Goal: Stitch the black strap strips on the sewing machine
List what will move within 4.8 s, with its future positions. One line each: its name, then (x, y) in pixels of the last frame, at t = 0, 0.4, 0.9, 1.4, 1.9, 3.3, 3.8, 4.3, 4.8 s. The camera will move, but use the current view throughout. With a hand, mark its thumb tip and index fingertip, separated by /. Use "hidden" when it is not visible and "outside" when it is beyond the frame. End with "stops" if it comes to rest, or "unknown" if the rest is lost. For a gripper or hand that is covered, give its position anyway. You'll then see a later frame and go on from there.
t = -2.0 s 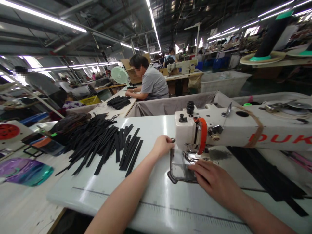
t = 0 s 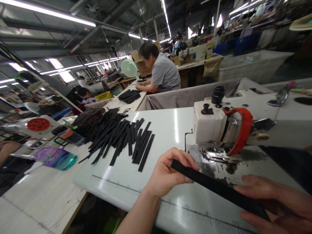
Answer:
black strap strip: (219, 189) (203, 184) (150, 146) (149, 153) stops
black strap strip: hidden hidden hidden (275, 167) (272, 171) (210, 183) (210, 180) (209, 176) (207, 166)
left hand: (196, 181)/(184, 166) (203, 171)/(203, 171) (149, 141)/(146, 133) (169, 146)/(177, 146) (181, 152)/(186, 150) (203, 164)/(207, 158) stops
right hand: (239, 211)/(239, 193) (214, 194)/(210, 203) (231, 167)/(226, 170) (283, 160)/(284, 164) (267, 171)/(279, 178) (222, 183)/(204, 170) (219, 181)/(203, 168) (219, 179)/(204, 168) (223, 180)/(209, 177)

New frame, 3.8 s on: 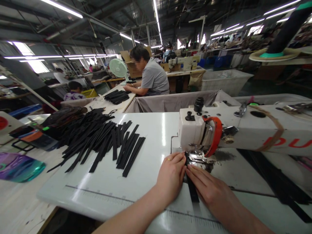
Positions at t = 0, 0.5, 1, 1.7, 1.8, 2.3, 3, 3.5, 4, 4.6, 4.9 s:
black strap strip: (191, 179) (190, 176) (189, 167) (188, 158) (188, 158) (188, 158) (162, 170) (193, 193) (193, 191) (193, 189) (193, 187)
left hand: (186, 165)/(189, 159) (185, 164)/(189, 157) (185, 165)/(190, 158) (186, 166)/(191, 159) (186, 166)/(191, 159) (185, 167)/(192, 161) (176, 154)/(177, 150) (186, 165)/(189, 166) (186, 164)/(190, 165) (188, 165)/(189, 167) (187, 162)/(189, 165)
right hand: (199, 180)/(186, 169) (199, 178)/(187, 169) (201, 178)/(190, 177) (200, 170)/(189, 161) (200, 171)/(189, 162) (200, 171)/(190, 162) (199, 176)/(190, 168) (204, 185)/(188, 175) (204, 183)/(188, 174) (202, 183)/(188, 173) (202, 180)/(187, 170)

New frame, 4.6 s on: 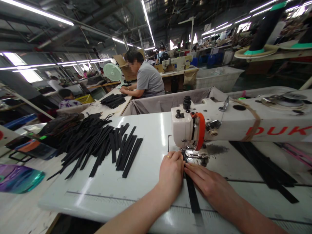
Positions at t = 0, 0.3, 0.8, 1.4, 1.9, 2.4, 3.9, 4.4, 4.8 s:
black strap strip: (190, 183) (190, 181) (186, 167) (184, 157) (184, 155) (184, 155) hidden (188, 180) (190, 179)
left hand: (184, 161)/(186, 162) (183, 158)/(185, 160) (182, 156)/(186, 156) (183, 163)/(186, 162) stops
right hand: (198, 176)/(184, 168) (198, 173)/(183, 166) (196, 176)/(187, 174) (195, 169)/(186, 166) (196, 169)/(186, 164) (196, 168)/(186, 163) (197, 168)/(186, 164) (190, 181)/(186, 184) (193, 178)/(190, 197)

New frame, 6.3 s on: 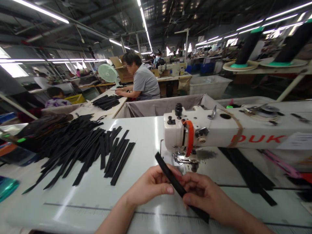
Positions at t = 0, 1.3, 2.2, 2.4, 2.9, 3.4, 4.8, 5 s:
black strap strip: (180, 189) (129, 159) stops
black strap strip: hidden (194, 198) (181, 192) (181, 191) (180, 188) (179, 184) (176, 159) (176, 159)
left hand: (176, 189)/(179, 180) (186, 178)/(183, 171) (175, 166)/(177, 166) (176, 167)/(178, 167) (176, 166)/(177, 166) (174, 162)/(179, 165) (175, 163)/(178, 164) (175, 163)/(178, 162)
right hand: (181, 197)/(179, 188) (203, 203)/(196, 187) (190, 182)/(175, 173) (189, 182)/(175, 173) (186, 179)/(173, 171) (186, 177)/(174, 172) (187, 172)/(178, 164) (187, 171)/(177, 164)

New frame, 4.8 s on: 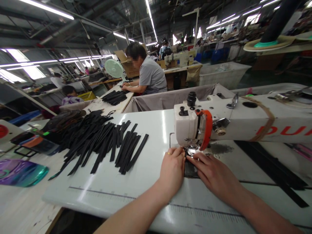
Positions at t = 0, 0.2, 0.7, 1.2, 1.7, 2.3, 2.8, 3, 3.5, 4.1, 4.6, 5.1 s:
black strap strip: (186, 153) (186, 153) (186, 153) (186, 152) (172, 143) (189, 178) (189, 176) (189, 174) (188, 167) (187, 158) (186, 155) (186, 154)
left hand: (185, 156)/(188, 157) (185, 156)/(188, 156) (185, 156)/(188, 159) (185, 158)/(189, 159) (172, 141)/(174, 140) (186, 164)/(187, 159) (187, 162)/(189, 158) (186, 161)/(188, 158) (185, 157)/(189, 158) (185, 157)/(189, 159) stops
right hand: (198, 166)/(188, 158) (198, 165)/(188, 157) (199, 167)/(187, 159) (201, 167)/(188, 161) (204, 166)/(192, 161) (194, 181)/(188, 169) (195, 178)/(188, 167) (196, 178)/(188, 167) (196, 178)/(190, 175) (196, 170)/(189, 162) (196, 170)/(188, 159) (196, 169)/(188, 159)

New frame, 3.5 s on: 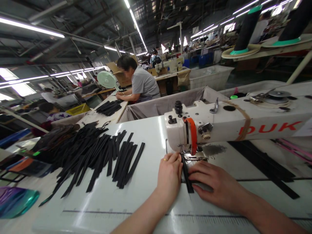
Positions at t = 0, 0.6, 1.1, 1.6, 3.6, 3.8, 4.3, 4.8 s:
black strap strip: (186, 172) (184, 163) (183, 159) (183, 159) (141, 153) stops
black strap strip: (266, 172) (266, 172) (266, 172) (266, 172) (203, 198) (199, 195) (196, 196) (192, 191)
left hand: (181, 162)/(186, 162) (182, 162)/(186, 163) (182, 162)/(186, 165) (182, 161)/(185, 165) (190, 171)/(187, 171) (179, 161)/(183, 165) (182, 167)/(181, 158) (181, 163)/(185, 163)
right hand: (194, 182)/(188, 180) (193, 174)/(186, 167) (193, 174)/(185, 164) (193, 173)/(184, 164) unknown

